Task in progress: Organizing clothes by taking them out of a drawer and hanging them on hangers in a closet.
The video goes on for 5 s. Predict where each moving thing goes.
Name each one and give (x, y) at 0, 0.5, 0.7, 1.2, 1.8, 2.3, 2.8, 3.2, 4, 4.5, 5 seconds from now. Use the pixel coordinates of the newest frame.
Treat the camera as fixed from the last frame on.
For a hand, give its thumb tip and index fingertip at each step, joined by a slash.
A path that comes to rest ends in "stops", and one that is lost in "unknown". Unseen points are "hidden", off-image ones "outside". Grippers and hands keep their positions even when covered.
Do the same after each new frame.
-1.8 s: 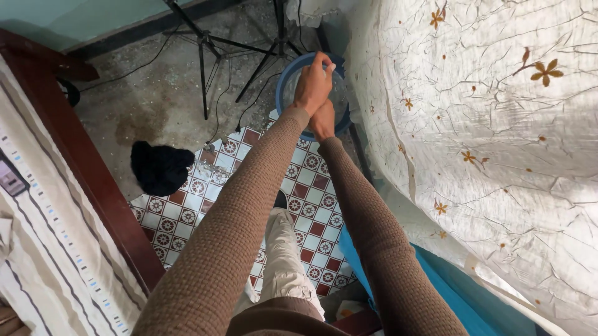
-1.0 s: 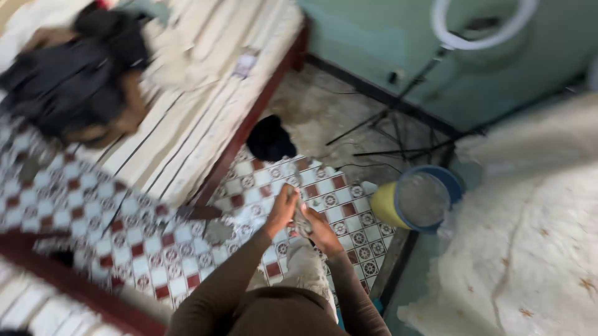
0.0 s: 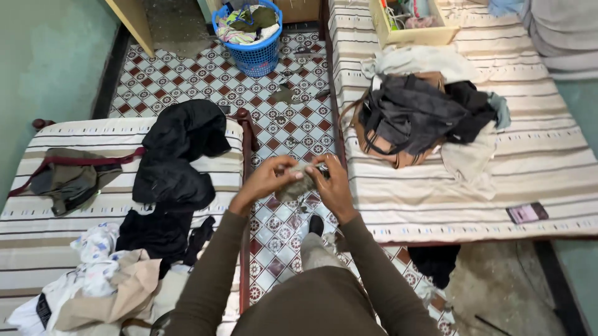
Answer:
grey-green cleaning cloth: (297, 183) (310, 66) (310, 53) (298, 2) outside outside outside outside outside outside outside
left hand: (300, 177)/(302, 171) (310, 61)/(301, 53) (307, 44)/(300, 38) outside outside outside (343, 12)/(345, 11) outside outside outside outside
right hand: (310, 167)/(316, 164) (316, 48)/(316, 52) (316, 35)/(323, 47) (313, 21)/(308, 29) (325, 7)/(318, 4) outside outside outside outside outside outside

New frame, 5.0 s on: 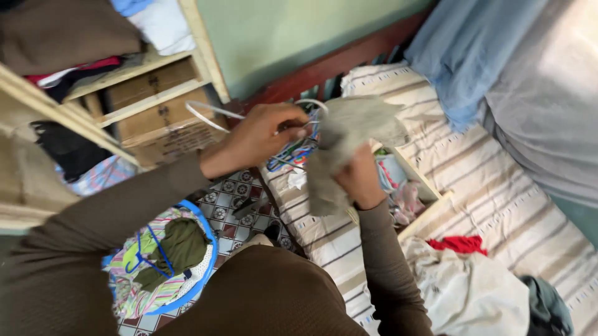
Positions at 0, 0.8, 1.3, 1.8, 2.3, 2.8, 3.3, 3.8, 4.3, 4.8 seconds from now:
grey-green cleaning cloth: (348, 140) (319, 110) (337, 114) (287, 172) (321, 186) (316, 196) (366, 176) (362, 158) (357, 169) (355, 178)
white wire hanger: (257, 119) (214, 142) (224, 129) (278, 60) (300, 95) (307, 108) (305, 113) (324, 97) stops
white wire hanger: (299, 170) (299, 170) (299, 170) (299, 170) (299, 170) (299, 170) (299, 170) (299, 170) (299, 170) (305, 145)
left hand: (302, 139)/(307, 128) (179, 125)/(179, 124) (166, 110)/(164, 106) (245, 45)/(245, 47) (291, 123)/(295, 124) (312, 148)/(318, 145) (307, 129)/(310, 127) (321, 145)/(326, 136) (300, 145)/(295, 134) (301, 140)/(299, 136)
right hand: (336, 158)/(335, 132) (326, 104)/(322, 91) (313, 75)/(286, 56) (266, 133)/(279, 123) (309, 154)/(320, 160) (306, 173)/(312, 159) (357, 160)/(352, 160) (347, 152)/(362, 145) (341, 157)/(354, 154) (338, 168)/(355, 163)

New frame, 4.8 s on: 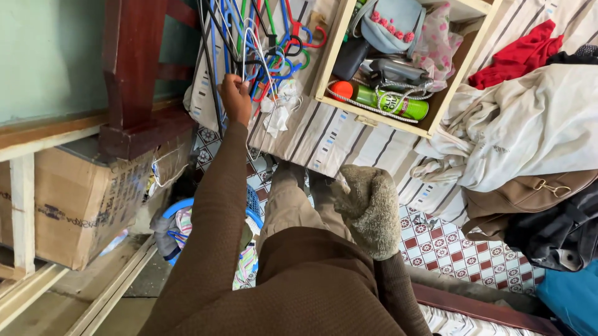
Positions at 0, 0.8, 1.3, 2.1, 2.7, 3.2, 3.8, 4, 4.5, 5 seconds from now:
grey-green cleaning cloth: (369, 209) (412, 219) (410, 229) (438, 264) outside outside outside outside outside (505, 322)
white wire hanger: (258, 98) (302, 153) (331, 160) (351, 172) stops
black plastic hanger: (221, 54) (221, 54) (221, 54) (243, 98) (319, 313) outside outside outside outside outside
left hand: (247, 84)/(241, 82) (290, 150)/(288, 148) (276, 130)/(276, 132) (234, 140)/(227, 134) outside outside outside outside outside outside
right hand: (335, 198)/(354, 171) (378, 209)/(410, 187) (372, 220)/(406, 190) (394, 257)/(421, 226) outside outside (499, 335)/(500, 314) (483, 299)/(484, 276) outside (515, 330)/(521, 308)

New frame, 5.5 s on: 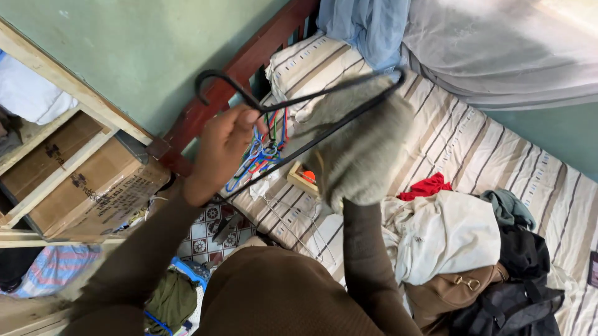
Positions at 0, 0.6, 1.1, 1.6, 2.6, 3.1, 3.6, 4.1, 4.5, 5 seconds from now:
grey-green cleaning cloth: (363, 142) (280, 192) (353, 143) (378, 160) (395, 220) (406, 267) (375, 231) (350, 205) (347, 218) (330, 205)
black plastic hanger: (285, 126) (260, 77) (233, 92) (247, 106) (299, 180) (326, 222) (327, 204) (324, 191) (316, 175) (316, 175)
left hand: (253, 113)/(259, 133) (215, 84)/(242, 90) (226, 126)/(202, 92) (245, 135)/(247, 135) (278, 184)/(287, 181) (329, 221)/(325, 222) (314, 208)/(313, 211) (316, 199)/(316, 200) (255, 144)/(256, 136) (259, 154)/(259, 151)
right hand: (368, 142)/(367, 122) (307, 166)/(309, 150) (353, 129)/(352, 123) (376, 148)/(380, 136) (411, 222)/(408, 210) (435, 260)/(428, 251) (398, 228)/(392, 223) (362, 202)/(358, 199) (362, 211)/(355, 208) (362, 208)/(356, 205)

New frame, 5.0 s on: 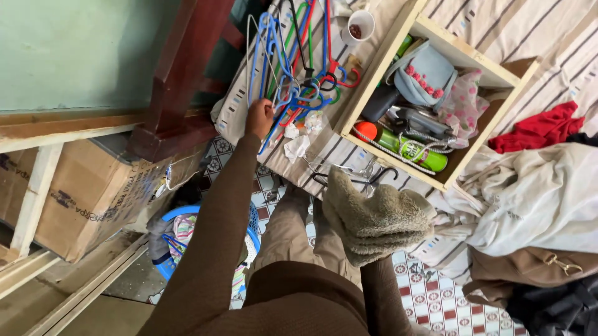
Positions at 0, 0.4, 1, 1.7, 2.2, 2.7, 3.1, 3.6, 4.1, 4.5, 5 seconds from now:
grey-green cleaning cloth: (376, 219) (396, 230) (419, 253) (369, 225) (379, 240) (440, 299) (397, 275) (372, 218) (370, 216) (405, 251) (364, 252)
white wire hanger: (260, 61) (258, 59) (254, 72) (314, 262) (331, 292) (353, 195) (354, 202) (350, 214) stops
black plastic hanger: (360, 182) (360, 182) (360, 182) (344, 187) (350, 201) (438, 246) (374, 218) (332, 176) (333, 178) (350, 198) (350, 198)
light blue plastic hanger: (275, 70) (275, 70) (275, 70) (275, 70) (275, 70) (275, 70) (275, 70) (275, 70) (275, 70) (275, 70) (268, 103)
left hand: (272, 108)/(270, 105) (272, 104)/(268, 96) (250, 81)/(250, 74) (277, 203)/(288, 201) (309, 235)/(312, 232) (361, 178)/(360, 178) (339, 181)/(346, 178) (303, 170)/(301, 172) (307, 173)/(303, 173) (286, 158)/(283, 157) (275, 146)/(271, 136)
right hand: (425, 237)/(415, 226) (437, 268)/(430, 253) (444, 247)/(446, 228) (369, 198)/(378, 187) (382, 223)/(382, 220) (453, 284)/(453, 281) (399, 251)/(395, 250) (363, 187)/(372, 175) (365, 189)/(370, 188) (398, 243)/(398, 239) (378, 268)/(370, 244)

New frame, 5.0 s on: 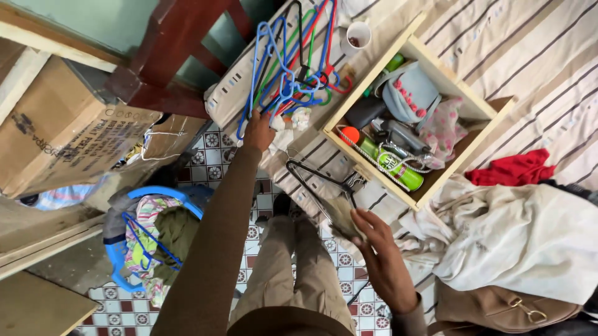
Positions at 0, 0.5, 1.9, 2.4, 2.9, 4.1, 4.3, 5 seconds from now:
grey-green cleaning cloth: (344, 218) (368, 206) outside outside outside (317, 252) (341, 297) outside
light blue plastic hanger: (269, 79) (187, 134) hidden hidden hidden hidden hidden hidden
left hand: (268, 125)/(266, 113) (201, 148)/(198, 142) outside outside outside outside outside outside
right hand: (356, 236)/(351, 212) (420, 234)/(402, 199) outside outside outside (321, 270)/(332, 254) outside/(410, 287) outside/(316, 312)

